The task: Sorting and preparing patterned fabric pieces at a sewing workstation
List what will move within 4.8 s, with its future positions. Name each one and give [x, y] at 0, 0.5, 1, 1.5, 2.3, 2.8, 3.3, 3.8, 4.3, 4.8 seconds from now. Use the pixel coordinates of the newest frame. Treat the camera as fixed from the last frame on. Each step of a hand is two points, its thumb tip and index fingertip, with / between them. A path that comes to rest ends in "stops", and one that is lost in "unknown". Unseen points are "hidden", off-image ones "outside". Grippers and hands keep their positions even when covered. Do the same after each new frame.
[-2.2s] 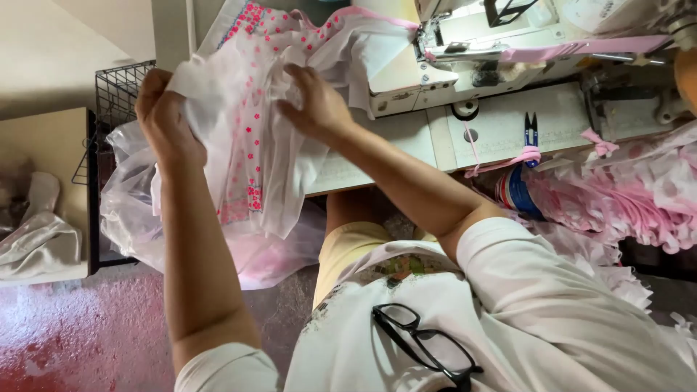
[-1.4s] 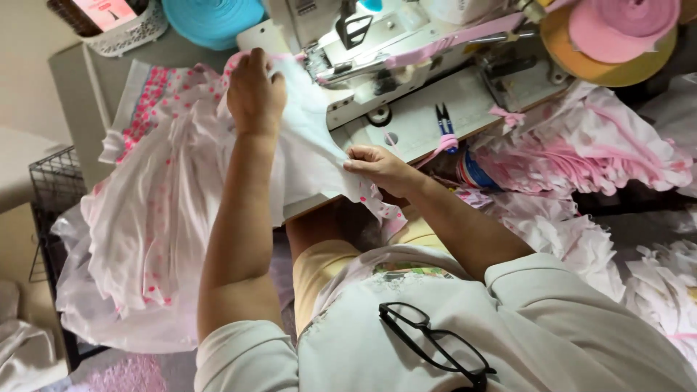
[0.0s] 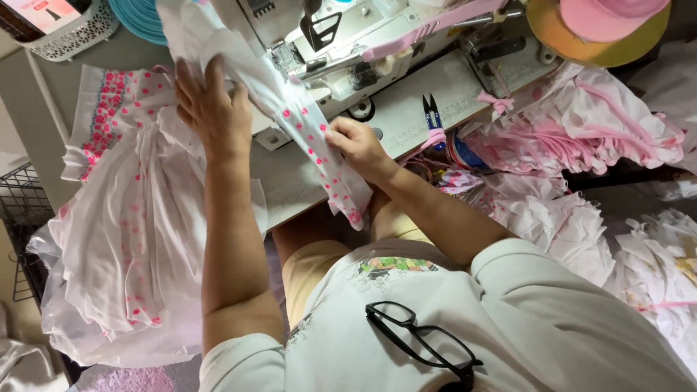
white fabric piece with pink flowers: [272, 98] [296, 119] [294, 122] [273, 118] [205, 51] [235, 94] [360, 150] [236, 187] [279, 144] [263, 130]
left hand: [238, 83]/[223, 59] [312, 196]/[317, 194] [305, 192]/[310, 180] [239, 98]/[247, 93] [248, 61]/[235, 35] [231, 129]/[228, 122] [320, 229]/[325, 220] [250, 171]/[264, 168] [230, 112]/[236, 96] [244, 114]/[261, 114]
right hand: [326, 134]/[335, 146] [381, 162]/[376, 162] [320, 126]/[323, 135] [328, 132]/[331, 143] [301, 101]/[295, 91] [322, 130]/[307, 117] [436, 119]/[451, 120] [265, 173]/[262, 168] [298, 161]/[297, 162] [305, 149]/[312, 159]

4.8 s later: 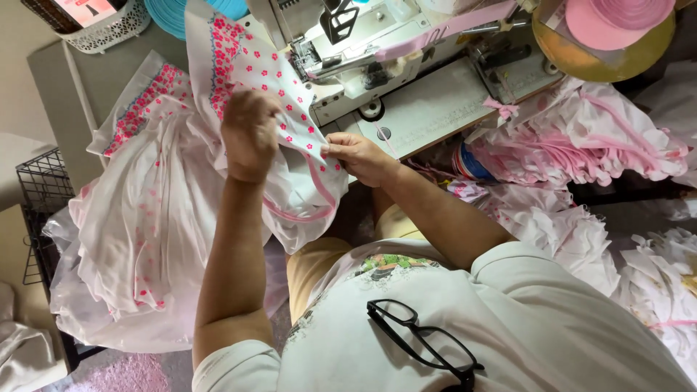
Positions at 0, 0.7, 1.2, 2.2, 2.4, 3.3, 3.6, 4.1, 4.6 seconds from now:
white fabric piece with pink flowers: [281, 125] [317, 138] [294, 114] [312, 111] [301, 124] [285, 124] [259, 102] [239, 108] [233, 87]
left hand: [265, 109]/[280, 110] [314, 94]/[298, 72] [329, 148]/[322, 139] [333, 187]/[328, 173] [299, 192]/[291, 188] [264, 168]/[274, 157] [227, 97]/[233, 82] [204, 161]/[190, 144] [222, 237]/[218, 233]
right hand: [320, 146]/[325, 156] [366, 128]/[366, 130] [356, 129]/[360, 133] [329, 133]/[325, 119] [335, 142]/[329, 136] [355, 135]/[346, 119] [323, 97]/[315, 96] [278, 166]/[254, 143] [276, 164]/[226, 127]

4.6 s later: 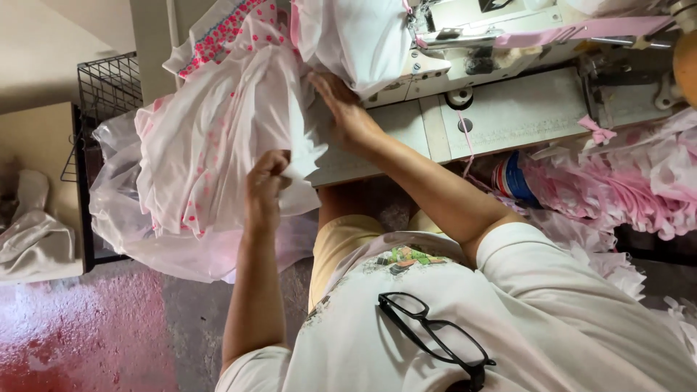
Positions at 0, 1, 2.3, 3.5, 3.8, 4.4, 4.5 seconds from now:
white fabric piece with pink flowers: [294, 142] [152, 161] [366, 145] [384, 60] [381, 60] [388, 87] [390, 91]
right hand: [347, 125]/[313, 74] [286, 128]/[263, 128] [429, 160]/[428, 165] [424, 123]/[423, 135] [412, 86]/[412, 97] [473, 95]/[469, 87] [418, 93]/[415, 99]

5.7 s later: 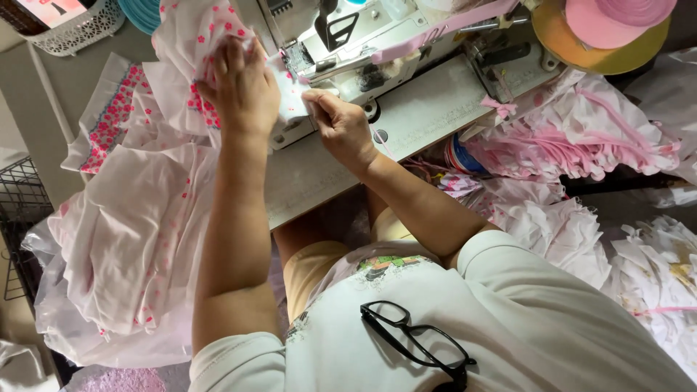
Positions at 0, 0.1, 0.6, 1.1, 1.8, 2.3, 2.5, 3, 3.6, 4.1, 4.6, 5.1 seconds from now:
white fabric piece with pink flowers: [218, 49] [208, 46] [249, 130] [356, 169] [227, 189] [310, 174] [320, 159] [296, 145] [314, 146] [301, 125] [295, 157] [277, 142]
left hand: [262, 70]/[255, 43] [253, 54]/[247, 34] [271, 145]/[264, 138] [329, 218]/[320, 213] [276, 200]/[272, 201] [301, 125]/[288, 96] [311, 105]/[290, 80] [336, 171]/[332, 159] [291, 109]/[274, 75] [311, 148]/[298, 123] [282, 203]/[265, 201] [259, 154]/[258, 144]
right hand: [307, 104]/[302, 95] [307, 105]/[300, 89] [329, 133]/[310, 125] [426, 138]/[437, 141] [308, 204]/[307, 193] [354, 161]/[350, 166] [364, 143]/[369, 152] [351, 139]/[355, 146] [349, 159]/[351, 164] [330, 139]/[325, 135] [338, 140]/[342, 125] [339, 127]/[328, 110]

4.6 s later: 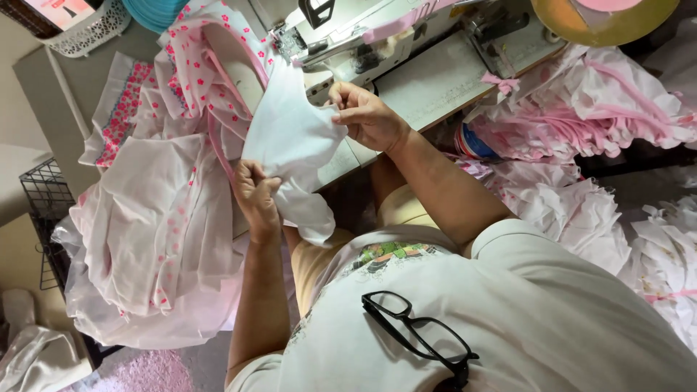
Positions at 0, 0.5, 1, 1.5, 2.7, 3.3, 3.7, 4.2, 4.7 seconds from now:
white fabric piece with pink flowers: [278, 125] [260, 111] [239, 94] [211, 55] [211, 55] [211, 55] [211, 55] [211, 55] hidden
white fabric piece with pink flowers: hidden hidden hidden [157, 191] [147, 186] [297, 154] [304, 154] [279, 116] [281, 83]
left hand: [279, 182]/[262, 180] [255, 134]/[252, 123] [226, 89]/[210, 49] [115, 165]/[120, 153] [92, 189]/[74, 188] [270, 86]/[262, 65] [304, 104]/[299, 76] [300, 124]/[291, 103] [241, 66]/[210, 39]
right hand: [330, 117]/[335, 103] [332, 105]/[320, 88] [289, 130]/[274, 107] [223, 141]/[212, 100] [175, 148]/[187, 148] [335, 157]/[323, 141] [356, 158]/[355, 163] [354, 133]/[349, 139] [330, 116]/[338, 127]

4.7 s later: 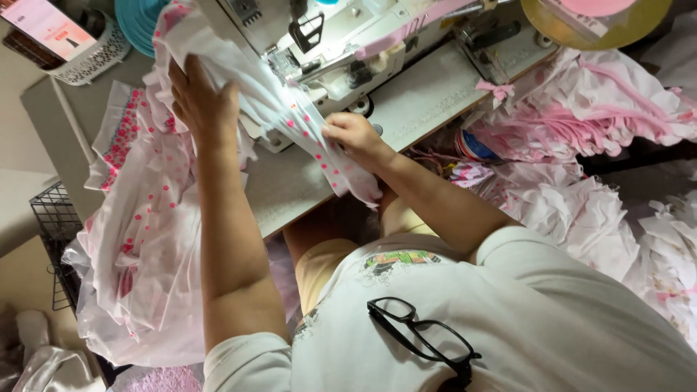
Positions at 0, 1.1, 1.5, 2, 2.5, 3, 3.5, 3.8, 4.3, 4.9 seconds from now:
white fabric piece with pink flowers: [272, 103] [304, 131] [293, 128] [256, 116] [231, 80] [205, 64] [301, 171] [328, 156] [208, 202] [272, 156]
left hand: [233, 90]/[203, 66] [308, 196]/[317, 187] [307, 201]/[307, 179] [248, 107]/[242, 92] [275, 100]/[264, 89] [225, 68]/[226, 43] [312, 197]/[308, 182] [298, 202]/[293, 187] [264, 237]/[268, 217] [282, 127]/[282, 96]
right hand: [322, 132]/[330, 143] [437, 84]/[437, 89] [327, 134]/[333, 144] [330, 138]/[331, 145] [321, 128]/[313, 105] [299, 109]/[291, 95] [322, 147]/[307, 152] [387, 153]/[401, 164] [225, 189]/[217, 179] [319, 169]/[318, 167]

